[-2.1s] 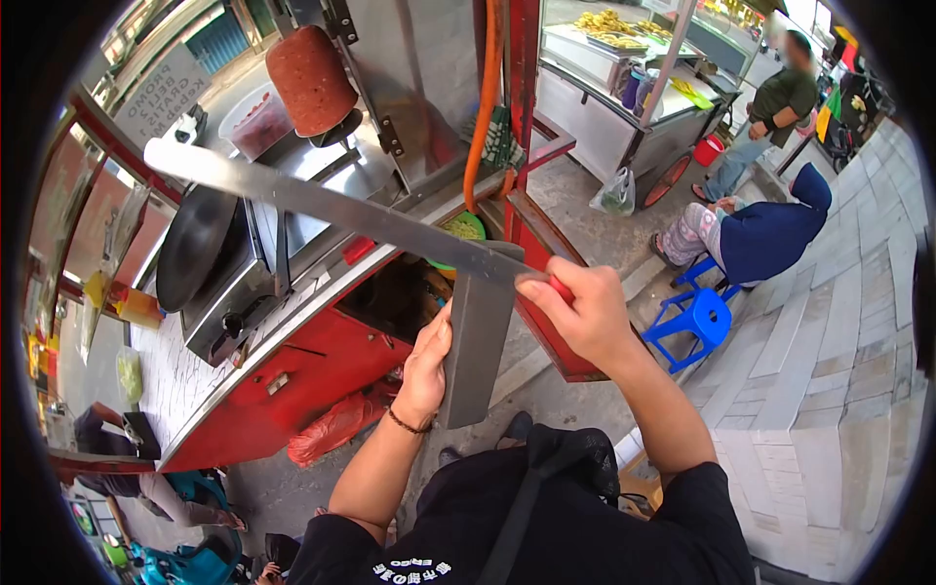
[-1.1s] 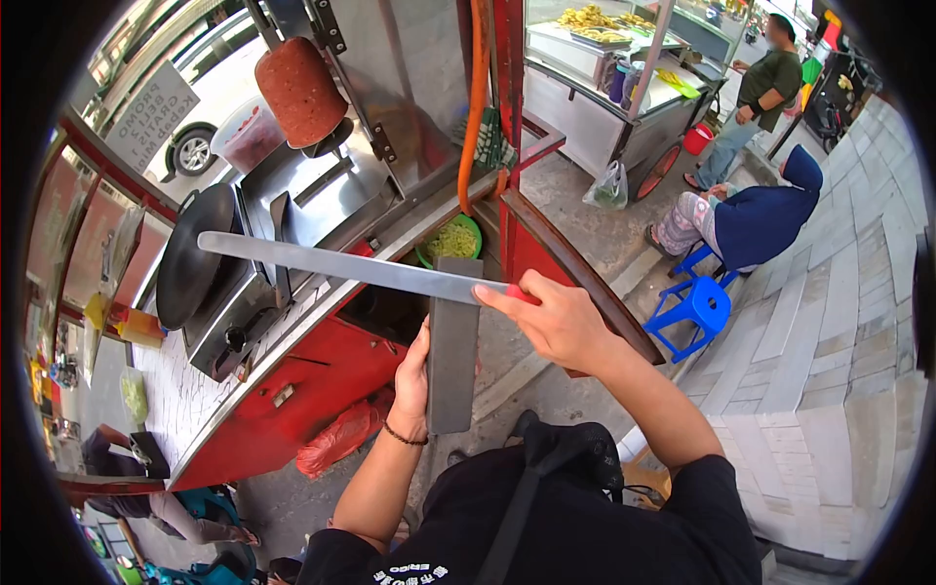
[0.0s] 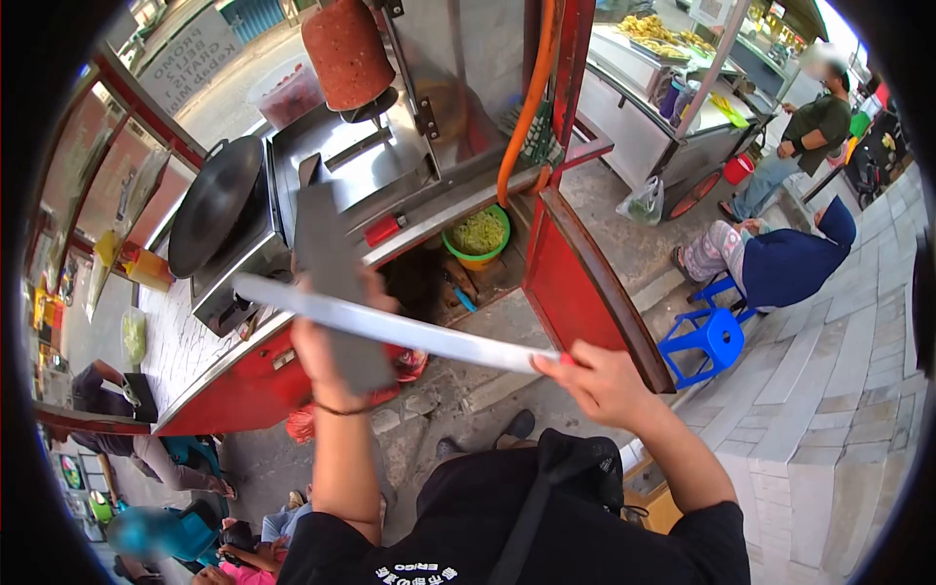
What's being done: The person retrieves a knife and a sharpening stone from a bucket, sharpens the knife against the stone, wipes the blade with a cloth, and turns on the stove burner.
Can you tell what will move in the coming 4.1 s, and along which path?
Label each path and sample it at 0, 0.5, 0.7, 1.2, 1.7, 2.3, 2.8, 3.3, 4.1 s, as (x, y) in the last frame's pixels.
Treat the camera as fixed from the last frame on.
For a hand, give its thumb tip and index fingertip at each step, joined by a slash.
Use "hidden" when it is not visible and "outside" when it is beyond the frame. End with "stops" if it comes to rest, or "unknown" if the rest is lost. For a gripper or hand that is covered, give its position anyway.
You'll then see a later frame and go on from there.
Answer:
long knife with red handle: (417, 335) (583, 292) (679, 287) (672, 303) (651, 312) (682, 294) (655, 278) (344, 339) (222, 426)
dark gray sharpening stone: (338, 285) (408, 293) (429, 255) (475, 188) (472, 181) (450, 195) stops
green checked cloth: (532, 135) (532, 135) (532, 135) (532, 135) (532, 135) (541, 127) (489, 319) (308, 439) (288, 460)
left hand: (301, 278)/(341, 253) (410, 271)/(419, 262) (458, 255)/(436, 237) (461, 214)/(453, 176) (459, 205)/(456, 179) (543, 131)/(528, 124) (448, 290)/(457, 294) (271, 430)/(289, 419) (266, 445)/(273, 440)
right hand: (567, 375)/(535, 356) (664, 398)/(663, 376) (691, 402)/(700, 374) (683, 409)/(692, 382) (667, 401)/(674, 372) (684, 400)/(695, 370) (651, 401)/(660, 369) (454, 472)/(443, 422) (318, 476)/(277, 440)

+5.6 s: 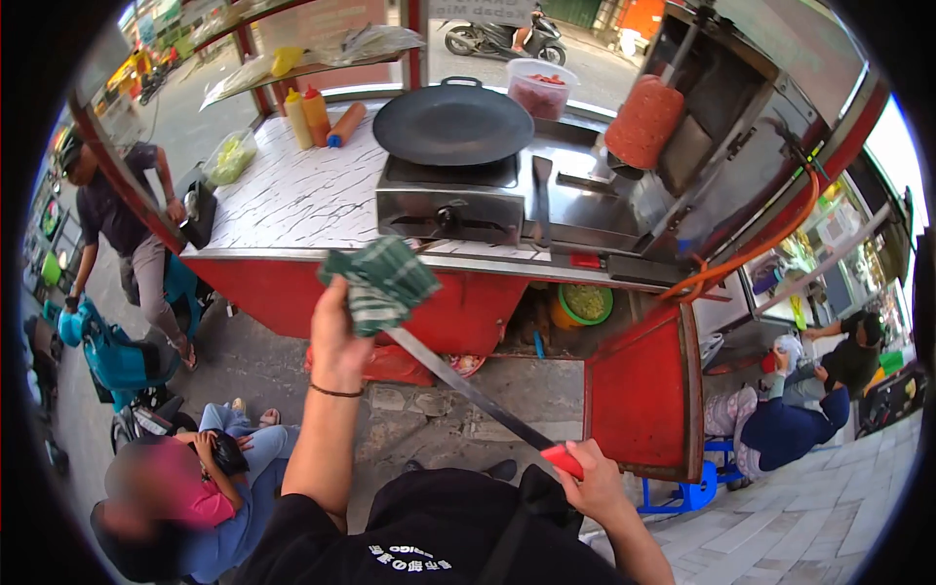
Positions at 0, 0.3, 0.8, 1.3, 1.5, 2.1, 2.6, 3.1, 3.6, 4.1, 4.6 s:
long knife with red handle: (461, 386) (619, 365) (594, 307) (480, 370) (507, 384) (501, 305) (425, 270) (493, 394) (519, 387) (541, 395) (571, 386)
green checked cloth: (380, 284) (374, 294) (528, 368) (448, 324) (322, 267) (322, 218) stops
left hand: (336, 268)/(357, 259) (358, 277)/(392, 255) (522, 347)/(543, 343) (417, 299)/(436, 299) (289, 253)/(308, 243) (389, 310)/(390, 335) (452, 394)/(454, 383) (448, 440)/(451, 430) (446, 440)/(446, 434) (451, 455)/(460, 465) (485, 456)/(490, 470)
right hand: (558, 464)/(569, 434) (636, 468)/(662, 455) (616, 422)/(639, 414) (558, 436)/(569, 424) (585, 460)/(598, 449) (534, 440)/(558, 427) (490, 416)/(503, 396) (541, 355)/(523, 338) (546, 358)/(524, 348) (586, 376)/(573, 357) (616, 365)/(601, 350)

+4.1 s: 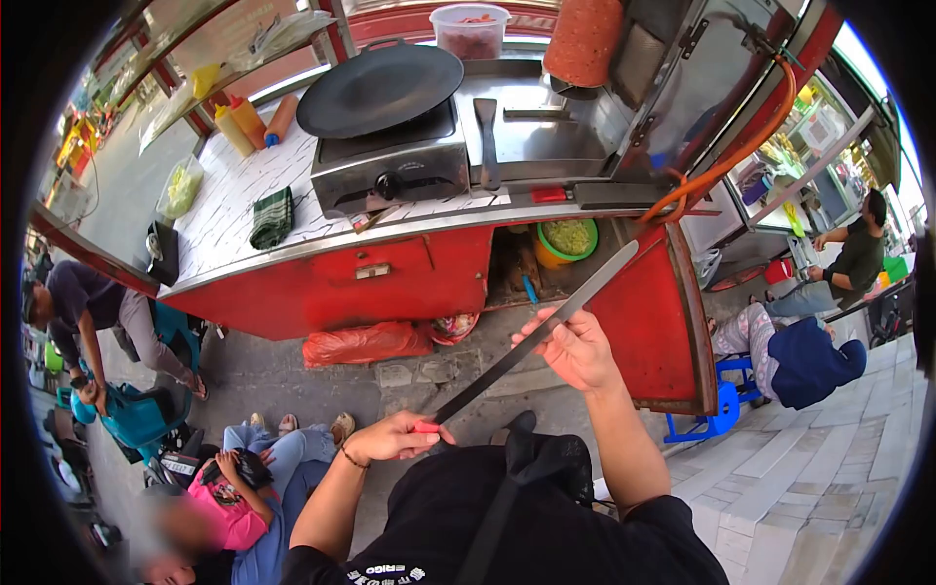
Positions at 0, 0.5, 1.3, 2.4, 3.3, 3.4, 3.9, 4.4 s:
long knife with red handle: (519, 351) (547, 337) (485, 323) (502, 204) (497, 188) stops
green checked cloth: (272, 218) (272, 218) (272, 218) (272, 218) (272, 218) (272, 218) (284, 220) (406, 369)
left hand: (439, 432)/(453, 439) (473, 427)/(484, 440) (484, 405)/(504, 416) (502, 210)/(529, 224) (360, 229)/(360, 222) (370, 224)/(366, 218) (252, 208)/(241, 212) (393, 339)/(399, 316)
right hand: (560, 324)/(541, 306) (594, 305)/(573, 291) (596, 297)/(582, 298) (597, 342)/(585, 346) unknown

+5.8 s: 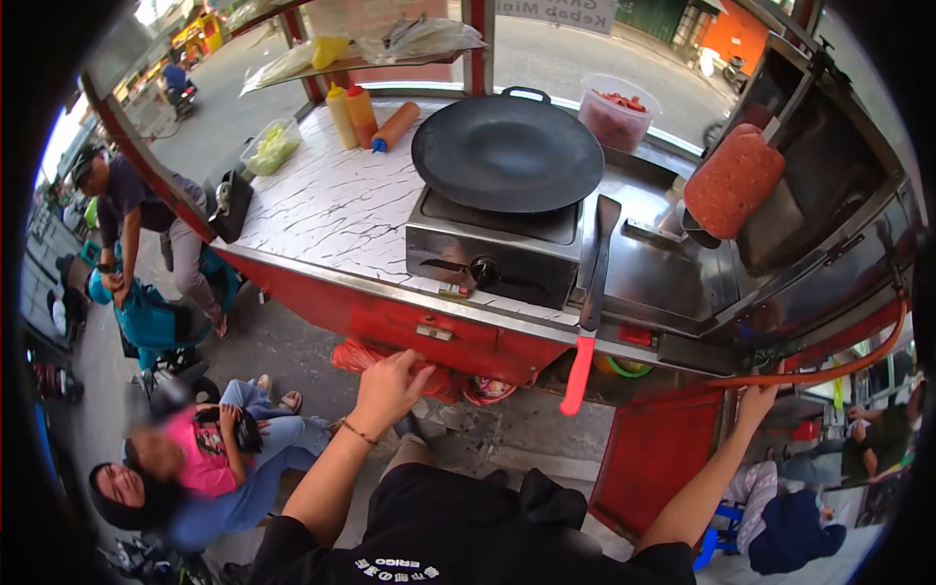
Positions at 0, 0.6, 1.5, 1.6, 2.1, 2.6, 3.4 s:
left hand: (431, 365)/(419, 357) (472, 256)/(488, 273) (469, 252)/(483, 267) (464, 256)/(482, 269) (460, 259)/(482, 268) (515, 489)/(517, 484) (455, 427)/(458, 417)
right hand: (755, 367)/(780, 356) (589, 523)/(600, 507) (586, 536)/(595, 523) (586, 535)/(594, 521) (591, 537)/(599, 524) (522, 490)/(498, 476) (310, 352)/(306, 365)

